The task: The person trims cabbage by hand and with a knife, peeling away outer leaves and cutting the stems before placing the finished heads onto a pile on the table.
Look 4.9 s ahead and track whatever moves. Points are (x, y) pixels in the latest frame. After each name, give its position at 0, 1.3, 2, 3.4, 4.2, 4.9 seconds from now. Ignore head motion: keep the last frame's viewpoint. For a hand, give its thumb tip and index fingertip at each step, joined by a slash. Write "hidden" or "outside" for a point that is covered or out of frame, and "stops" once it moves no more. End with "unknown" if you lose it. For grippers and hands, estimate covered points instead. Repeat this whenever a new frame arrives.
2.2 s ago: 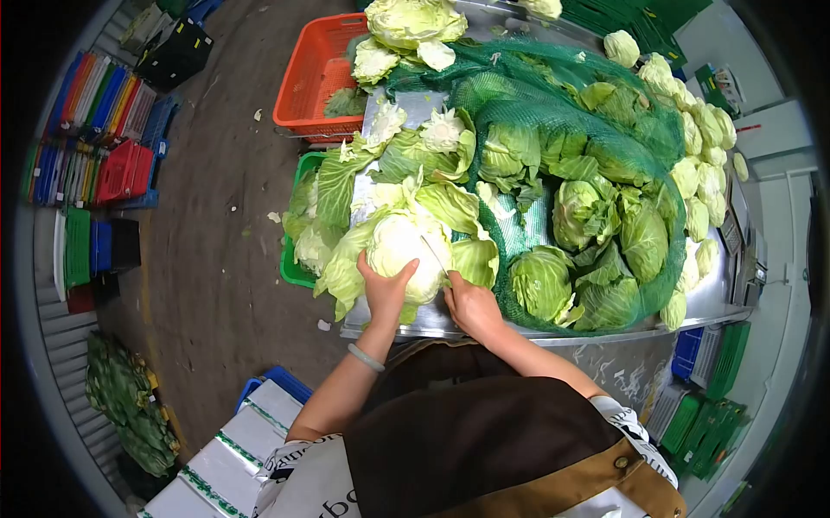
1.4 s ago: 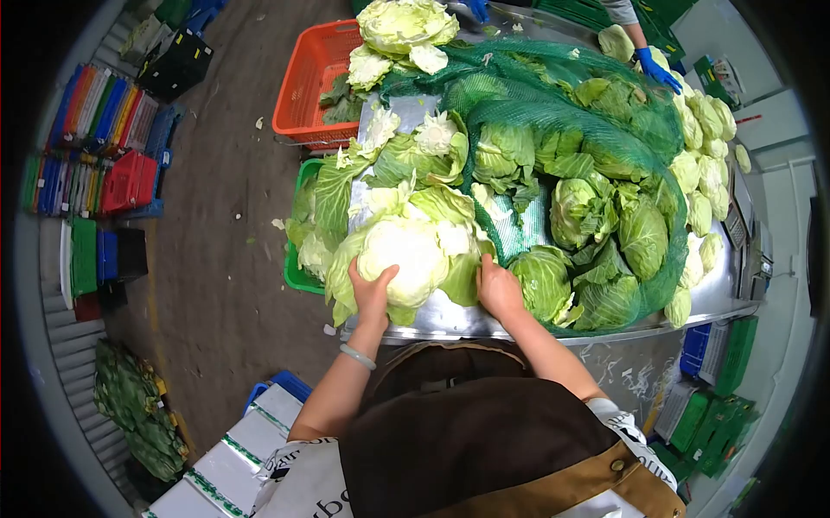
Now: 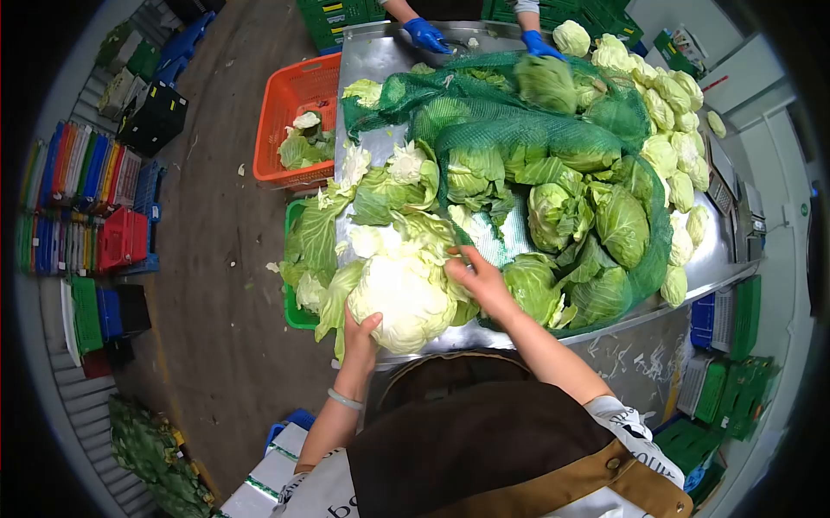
large pale cabbage head: (402, 300) (429, 310) (399, 323) (396, 305) (413, 290) (416, 310)
curved knife with wooden handle: (460, 247) (478, 269) (429, 318) (463, 227) (452, 280) (447, 285)
left hand: (379, 317)/(363, 288) (368, 309)/(374, 290) (395, 331)/(384, 283) (372, 314)/(354, 264) (389, 309)/(372, 296) (415, 324)/(390, 293)
right hand: (442, 271)/(452, 252) (467, 290)/(459, 282) (450, 323)/(450, 317) (467, 248)/(471, 236) (440, 297)/(452, 285) (448, 311)/(453, 297)

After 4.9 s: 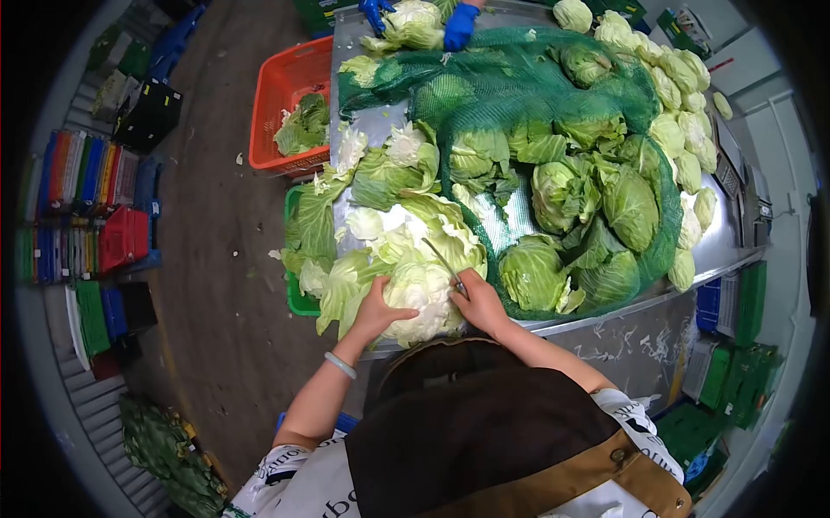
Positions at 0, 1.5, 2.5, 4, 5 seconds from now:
large pale cabbage head: (418, 297) (411, 281) (412, 296) (394, 252) (360, 236)
curved knife with wooden handle: (449, 269) (432, 268) (463, 242) (450, 232) (476, 246)
left hand: (416, 311)/(391, 279) (396, 272)/(391, 267) (399, 301)/(386, 282) (361, 280)/(379, 244) (326, 262)/(359, 235)
right hand: (451, 297)/(455, 282) (468, 293)/(446, 264) (455, 267)/(462, 237) (428, 272)/(440, 226) (454, 285)/(460, 247)

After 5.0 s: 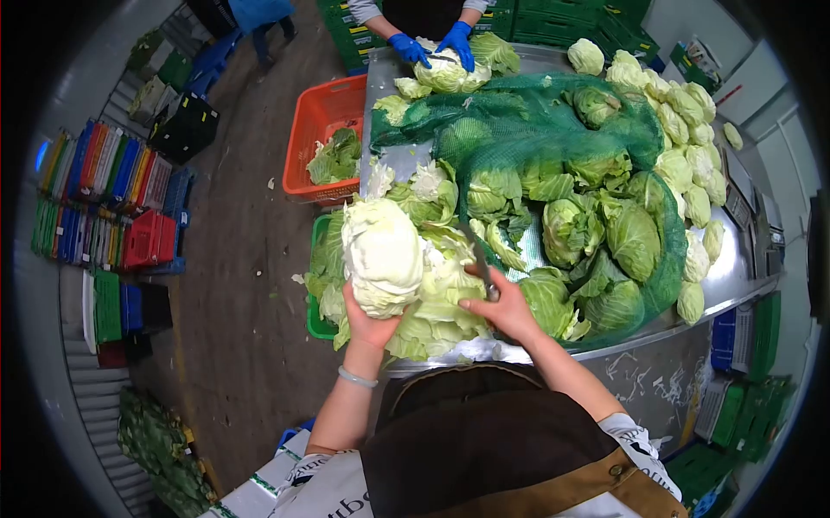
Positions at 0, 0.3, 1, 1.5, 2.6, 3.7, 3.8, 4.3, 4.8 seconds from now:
large pale cabbage head: (381, 256) (441, 269) (489, 251) (507, 283) (680, 245) hidden hidden hidden hidden
curved knife with wooden handle: (484, 269) (496, 261) (521, 293) (542, 309) (674, 297) (715, 214) (699, 221) (565, 290) (570, 302)
bunch of loose outer cabbage leaves: (424, 298) (424, 298) (424, 298) (424, 298) (424, 298) (406, 295) (402, 296) (339, 257) (335, 274)
left hand: (349, 275)/(381, 256) (405, 289)/(412, 265) (453, 301)/(440, 263) (471, 329)/(463, 320) (681, 285)/(683, 278) (485, 327)/(476, 298) (463, 326)/(456, 305) (343, 284)/(335, 269) (526, 303)/(509, 273)
right hand: (462, 303)/(470, 271) (478, 269)/(474, 257) (531, 267)/(510, 265) (534, 305)/(528, 296) (700, 276)/(685, 256) (697, 210)/(700, 204) (675, 226)/(679, 217) (561, 317)/(561, 287) (555, 335)/(564, 306)

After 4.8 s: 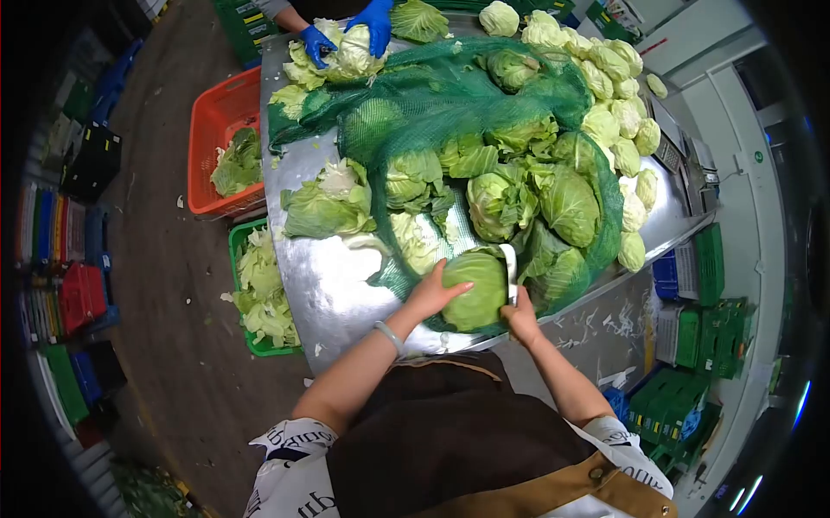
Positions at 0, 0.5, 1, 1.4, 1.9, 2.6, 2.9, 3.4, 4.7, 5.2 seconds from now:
small green cabbage head: (473, 289) (384, 284) (351, 318) (356, 306) (355, 298) (353, 303) (334, 327) (354, 326) (362, 338) (370, 321)
curved knife with wooden handle: (511, 276) (424, 272) (419, 316) (387, 314) (386, 302) (384, 292) (374, 310) (375, 294) (394, 302) (412, 269)
left hand: (467, 289)/(441, 259) (355, 309)/(335, 267) (357, 334)/(314, 301) (365, 320)/(320, 294) (367, 311)/(321, 285) (349, 300)/(310, 280) (343, 333)/(290, 323) (346, 328)/(313, 301) (353, 336)/(331, 324) (366, 340)/(330, 316)
right hand: (503, 312)/(505, 280) (424, 302)/(417, 268) (417, 320)/(415, 298) (399, 332)/(398, 318) (402, 321)/(399, 315) (391, 307)/(392, 299) (380, 330)/(386, 327) (387, 305)/(376, 294) (408, 321)/(405, 312) (407, 283)/(411, 268)

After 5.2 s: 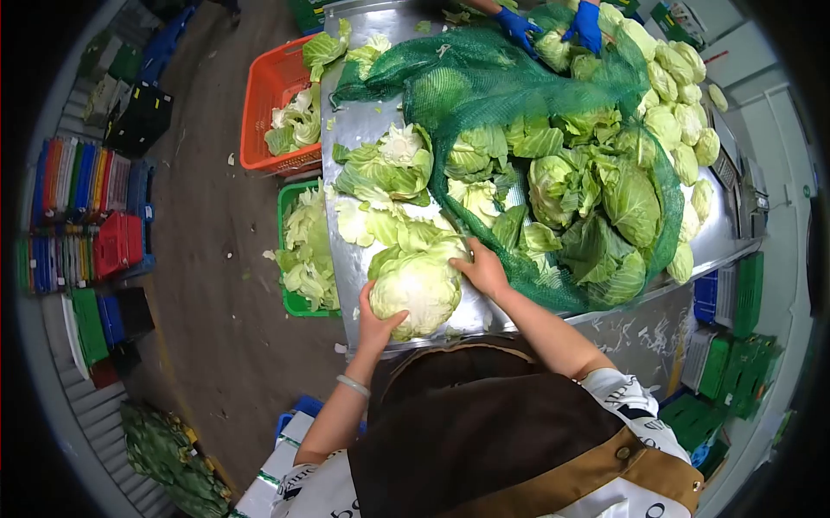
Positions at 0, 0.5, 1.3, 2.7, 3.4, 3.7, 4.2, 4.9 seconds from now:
small green cabbage head: (415, 290) (433, 298) (417, 280) (423, 283) (426, 283) (427, 282) (418, 268) (396, 252)
curved knife with wooden handle: (464, 243) (450, 214) (433, 225) (427, 246) (454, 284) (481, 263) (476, 242) (508, 218)
left hand: (407, 309)/(375, 280) (427, 321)/(396, 280) (412, 285)/(385, 272) (416, 274)/(398, 271) (413, 272)/(399, 271) (415, 276)/(399, 274) (393, 284)/(378, 250) (359, 271)/(374, 247)
right hand: (457, 257)/(464, 243) (449, 236)/(455, 226) (444, 245)/(442, 232) (443, 265)/(440, 251) (476, 299)/(473, 286) (484, 277)/(485, 267) (456, 288)/(475, 237) (475, 253)/(498, 213)

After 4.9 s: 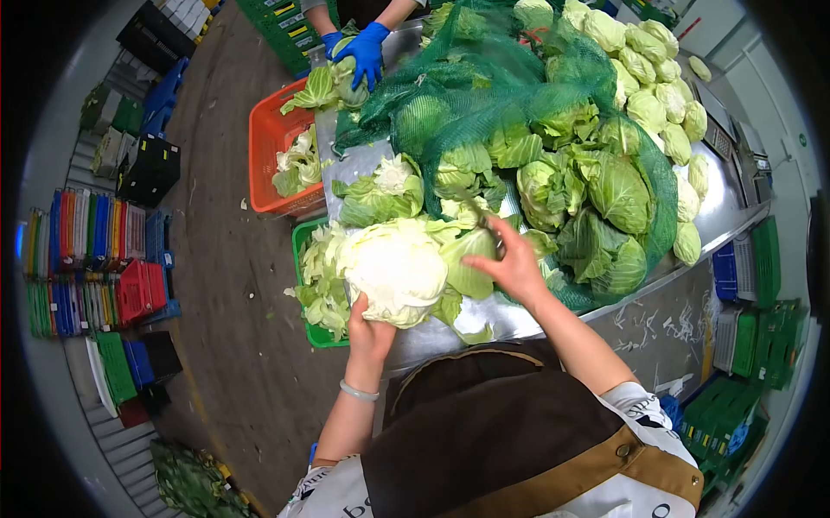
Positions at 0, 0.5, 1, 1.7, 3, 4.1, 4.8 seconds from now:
small green cabbage head: (394, 272) (444, 294) (441, 302) (406, 286) (387, 269) (396, 262) (400, 258)
curved knife with wooden handle: (490, 227) (494, 261) (484, 242) (437, 288) (470, 236) (502, 229) (488, 254)
left hand: (360, 293)/(375, 270) (395, 264)/(383, 238) (416, 321)/(399, 274) (407, 289)/(374, 295) (375, 300)/(343, 273) (362, 290)/(388, 261) (376, 294)/(369, 258)
right hand: (463, 264)/(482, 224) (496, 268)/(469, 272) (471, 279)/(465, 266) (455, 308)/(460, 298) (471, 267)/(479, 257) (483, 260)/(490, 245) (461, 291)/(465, 258)

